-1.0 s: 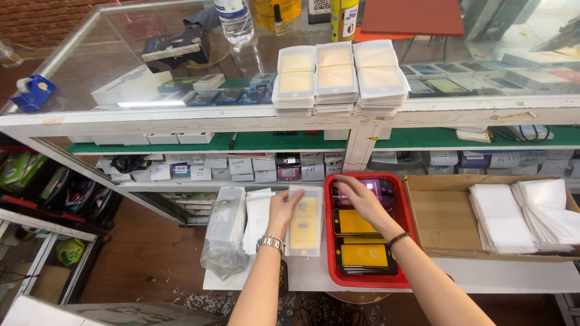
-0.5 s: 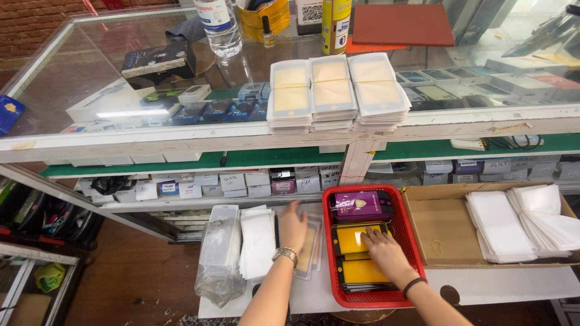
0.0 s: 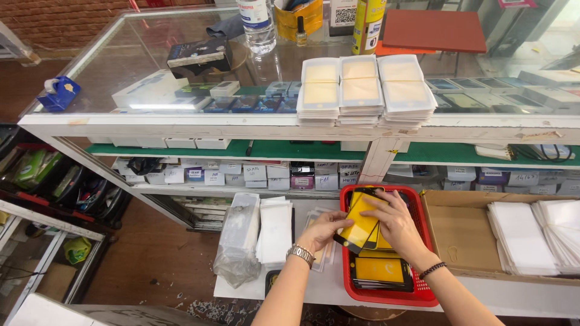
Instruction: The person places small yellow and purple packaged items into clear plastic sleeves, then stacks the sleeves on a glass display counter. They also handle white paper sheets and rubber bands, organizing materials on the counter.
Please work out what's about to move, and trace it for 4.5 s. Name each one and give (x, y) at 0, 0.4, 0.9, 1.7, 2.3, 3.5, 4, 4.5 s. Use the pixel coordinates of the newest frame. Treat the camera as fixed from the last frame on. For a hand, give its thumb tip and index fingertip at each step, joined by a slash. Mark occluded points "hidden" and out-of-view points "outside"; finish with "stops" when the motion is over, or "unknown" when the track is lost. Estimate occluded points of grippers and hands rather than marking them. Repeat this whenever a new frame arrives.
yellow screen protector with black border: (359, 222) (390, 236) (381, 252) (381, 186) (368, 182) (313, 243) (307, 254) (307, 254)
translucent white sleeve: (275, 231) (275, 231) (277, 231) (333, 239) (351, 248) (313, 242) (307, 254) (307, 254)
yellow screen protector with black border: hidden hidden (376, 242) (376, 242) (376, 242) (374, 238) (351, 217) (338, 213)
translucent white sleeve marked 6+: hidden hidden hidden (274, 232) (274, 232) (274, 232) (275, 234) (299, 223)
left hand: (357, 217)/(358, 214) (361, 218)/(348, 212) (285, 226)/(264, 211) (337, 210)/(337, 206) (351, 222)/(351, 218) (305, 201)/(298, 194) (275, 228)/(259, 213) (298, 214)/(294, 207)
right hand: (379, 217)/(365, 205) (388, 225)/(393, 219) (386, 234)/(384, 238) (394, 178)/(383, 170) (380, 169)/(371, 164) (395, 247)/(381, 230) (368, 213)/(352, 202) (351, 204)/(356, 174)

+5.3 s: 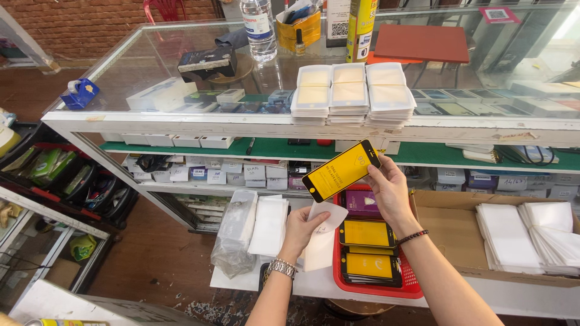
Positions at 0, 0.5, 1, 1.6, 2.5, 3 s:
yellow screen protector with black border: (342, 170) (341, 182) (312, 230) (315, 240) (307, 239) (307, 239)
translucent white sleeve marked 6+: (322, 235) (320, 242) (311, 228) (315, 238) (307, 238) (307, 238)
yellow screen protector with black border: (367, 234) (367, 234) (367, 234) (366, 236) (370, 229) (335, 219)
left hand: (328, 213)/(328, 210) (322, 213)/(327, 218) (318, 195)/(321, 205) (316, 209)/(306, 194) (363, 217)/(367, 217) (284, 214)/(270, 209)
right hand: (370, 163)/(370, 149) (365, 171)/(363, 152) (326, 198)/(321, 192) (381, 252)/(375, 221) (392, 210)/(389, 189) (343, 206)/(340, 199)

